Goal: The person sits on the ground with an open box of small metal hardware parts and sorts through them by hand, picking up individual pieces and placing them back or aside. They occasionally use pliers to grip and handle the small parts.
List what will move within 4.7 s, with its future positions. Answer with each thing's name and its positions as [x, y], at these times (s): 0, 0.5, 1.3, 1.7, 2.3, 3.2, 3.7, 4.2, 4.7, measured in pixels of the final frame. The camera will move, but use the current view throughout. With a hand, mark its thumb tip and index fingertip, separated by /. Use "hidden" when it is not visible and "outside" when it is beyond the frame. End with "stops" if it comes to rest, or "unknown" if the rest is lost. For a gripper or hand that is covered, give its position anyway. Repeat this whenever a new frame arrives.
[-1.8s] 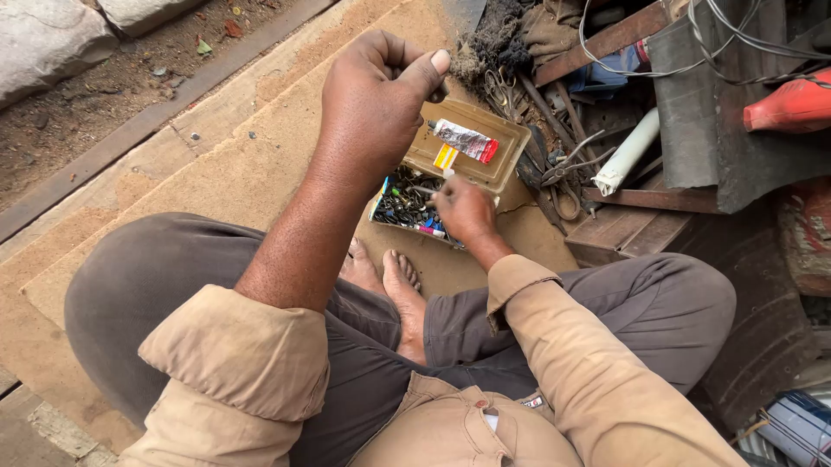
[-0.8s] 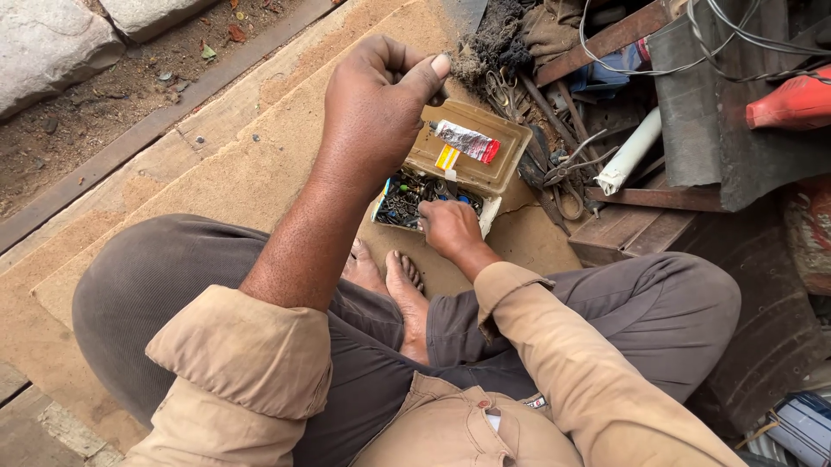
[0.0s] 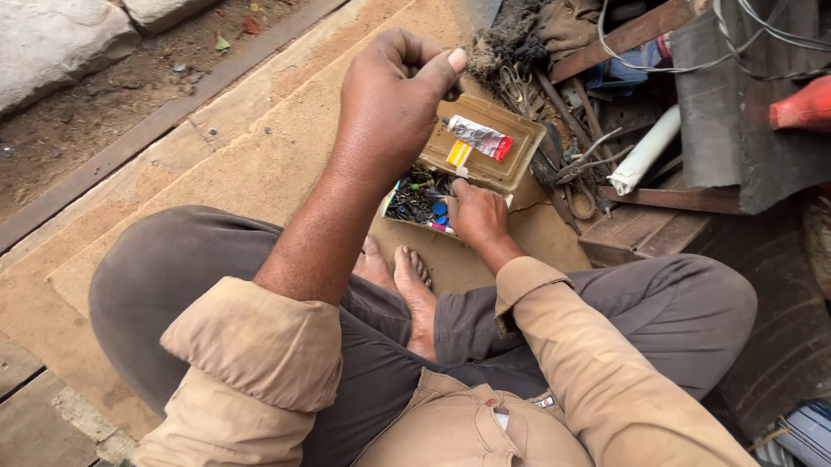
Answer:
metal valve stem: [441, 197] [445, 205] [455, 204] [457, 198] [478, 217] [470, 209] [457, 203] [455, 208] [456, 211]
left hand: [458, 57]/[440, 70] [457, 58]/[439, 71] [455, 60]/[434, 73] [454, 63]/[436, 76] [423, 203]/[432, 191] [406, 278]/[428, 239] [402, 279]/[420, 241] [413, 262]/[407, 252] [412, 264]/[411, 252]
right hand: [446, 200]/[455, 196] [453, 204]/[462, 203] [464, 207]/[473, 204] [460, 233]/[463, 229] [486, 222]/[494, 217] [488, 224]/[480, 218] [466, 221]/[464, 219] [470, 229]/[466, 227] [476, 238]/[473, 234]

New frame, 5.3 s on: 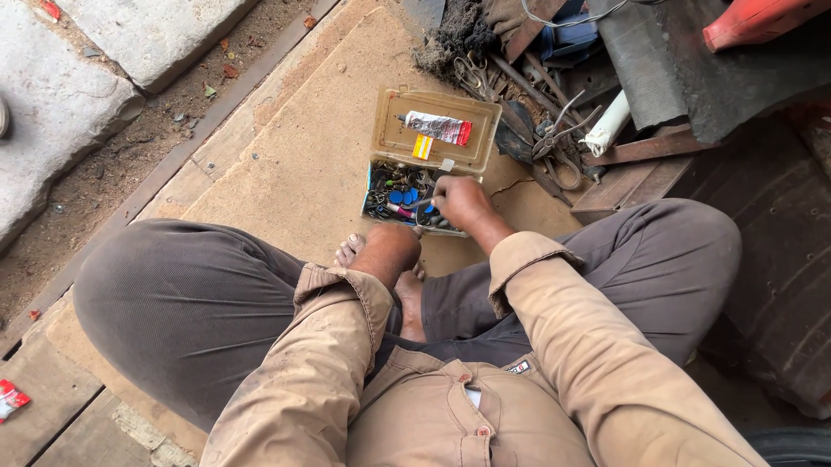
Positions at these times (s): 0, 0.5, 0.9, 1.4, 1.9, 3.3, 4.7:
metal valve stem: [422, 202] [433, 195] [431, 189] [430, 182] [428, 175] [463, 175] [455, 169]
left hand: [406, 252]/[412, 237] [403, 260]/[415, 236] [408, 260]/[416, 243] [405, 254]/[403, 244] [407, 227]/[408, 224] [451, 174]/[458, 191] [437, 159]/[437, 192]
right hand: [433, 201]/[438, 197] [446, 193]/[449, 188] [437, 210]/[430, 214] [429, 213]/[424, 216] [442, 182]/[441, 172] [482, 174]/[473, 164] [471, 180]/[461, 159]

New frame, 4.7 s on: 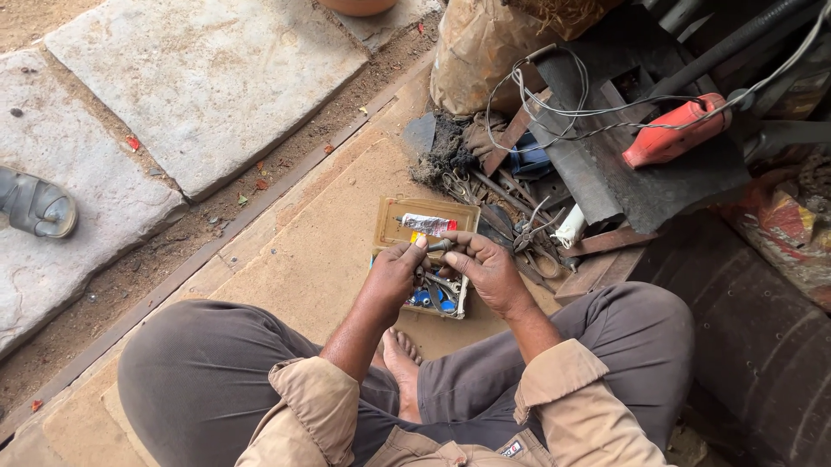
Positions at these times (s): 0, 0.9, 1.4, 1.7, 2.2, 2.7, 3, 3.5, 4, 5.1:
metal valve stem: [439, 245] [437, 243] [438, 252] [424, 266] [397, 273] [406, 266] [409, 269] [411, 278] hidden hidden
dark metal valve stem: hidden hidden hidden hidden hidden hidden hidden hidden [456, 265] [447, 251]
left hand: [423, 238]/[425, 264] [415, 230]/[415, 261] [415, 238]/[413, 241] [409, 238]/[412, 235] [398, 243]/[410, 230] [406, 240]/[410, 228] [407, 238]/[405, 229] [404, 237]/[404, 233] [418, 236]/[410, 244] [419, 237]/[413, 247]
right hand: [453, 254]/[444, 237] [450, 250]/[445, 242] [459, 260]/[458, 247] [444, 273]/[443, 265] [440, 298]/[431, 295] [444, 304]/[440, 301] [451, 321]/[448, 315] [455, 307]/[443, 303] [461, 268]/[453, 249] [464, 254]/[461, 244]

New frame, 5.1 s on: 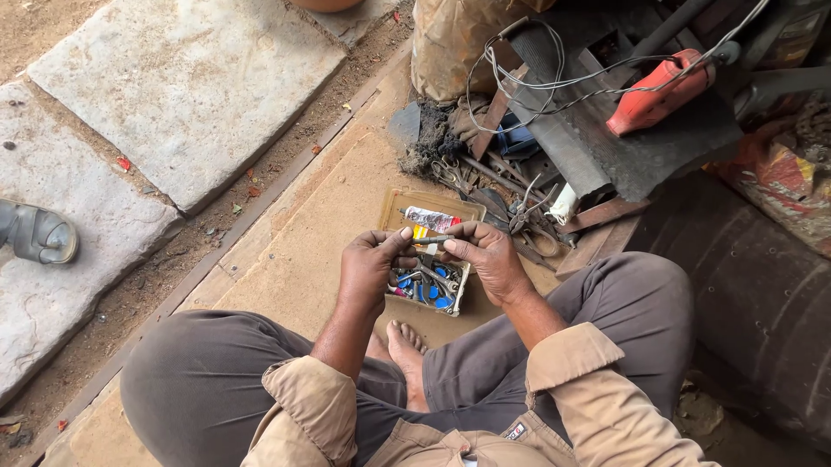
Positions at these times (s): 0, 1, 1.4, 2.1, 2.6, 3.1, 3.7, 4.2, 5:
left hand: [404, 229]/[400, 239] [413, 238]/[410, 235] [408, 227]/[414, 259] [417, 233]/[423, 249] [417, 232]/[420, 252] [418, 234]/[423, 253] [428, 241]/[428, 245] [435, 237]/[434, 258] [431, 236]/[435, 246]
right hand: [452, 242]/[448, 232] [454, 231]/[448, 248] [447, 242]/[444, 239] [452, 232]/[451, 258] [451, 236]/[452, 262] [449, 237]/[450, 258] [461, 238]/[451, 243] [468, 237]/[462, 249] [462, 237]/[455, 246]

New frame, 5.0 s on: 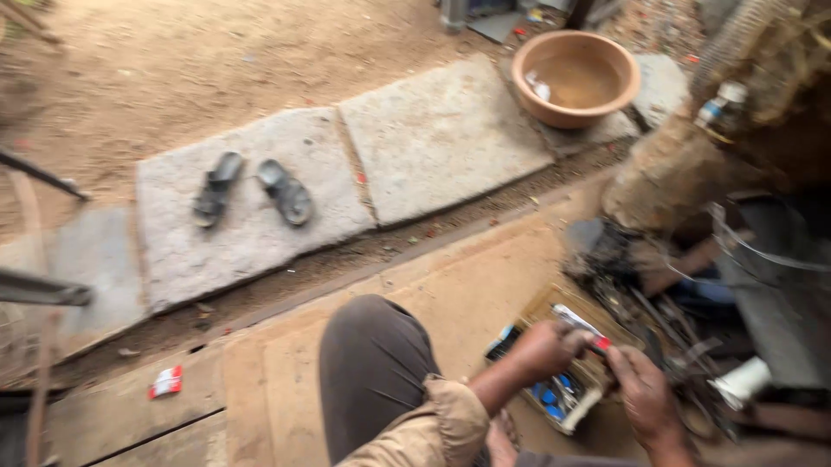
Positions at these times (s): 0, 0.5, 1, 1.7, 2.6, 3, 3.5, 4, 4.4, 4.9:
left hand: [590, 336]/[586, 346] [581, 333]/[569, 352] [583, 332]/[573, 350] [586, 335]/[573, 354] [570, 325]/[561, 351] stops
right hand: [615, 352]/[602, 357] [611, 345]/[598, 357] [614, 345]/[606, 373] [614, 343]/[605, 368] [594, 351]/[593, 354] [606, 346]/[586, 356] [594, 353]/[590, 349] [594, 351]/[586, 358] [601, 352]/[591, 349] [593, 356]/[596, 344]

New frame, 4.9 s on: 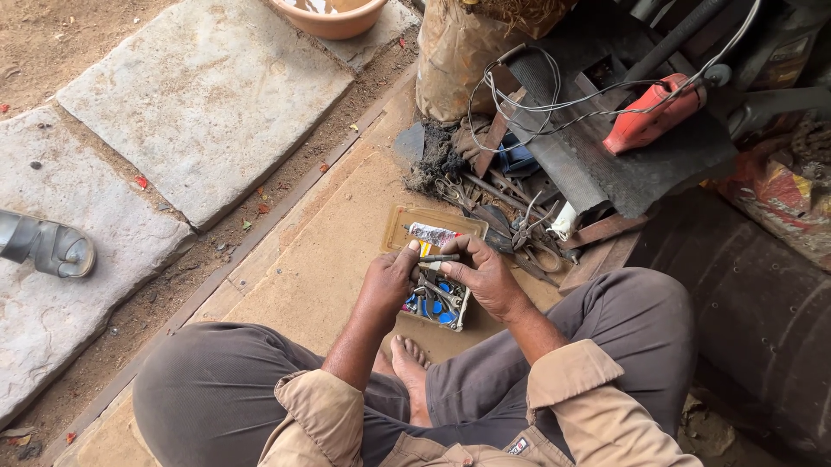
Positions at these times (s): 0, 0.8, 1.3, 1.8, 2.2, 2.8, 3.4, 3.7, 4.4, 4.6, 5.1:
metal valve stem: hidden hidden hidden hidden [370, 262] [392, 267] [398, 281] [441, 278] [443, 256] [444, 257] [456, 249]
dark metal valve stem: [439, 258] [453, 245] [449, 248] [462, 245] [432, 279] [405, 283] [397, 271] [403, 282] hidden hidden hidden
left hand: [414, 243]/[417, 275] [408, 240]/[412, 274] [401, 236]/[409, 274] [379, 235]/[391, 246] [358, 227]/[379, 237] [380, 236]/[399, 243] [383, 246]/[405, 255] [395, 249]/[413, 259] [405, 252]/[413, 260] [427, 251]/[430, 272] [423, 256]/[424, 266]
right hand: [445, 266]/[445, 252] [465, 249]/[457, 244] [462, 249]/[454, 245] [461, 247]/[458, 243] [435, 284]/[428, 275] [421, 295]/[412, 297] [422, 291]/[415, 293] [433, 280]/[427, 275] [449, 260]/[440, 252] [446, 263]/[437, 255] [463, 253]/[454, 245]

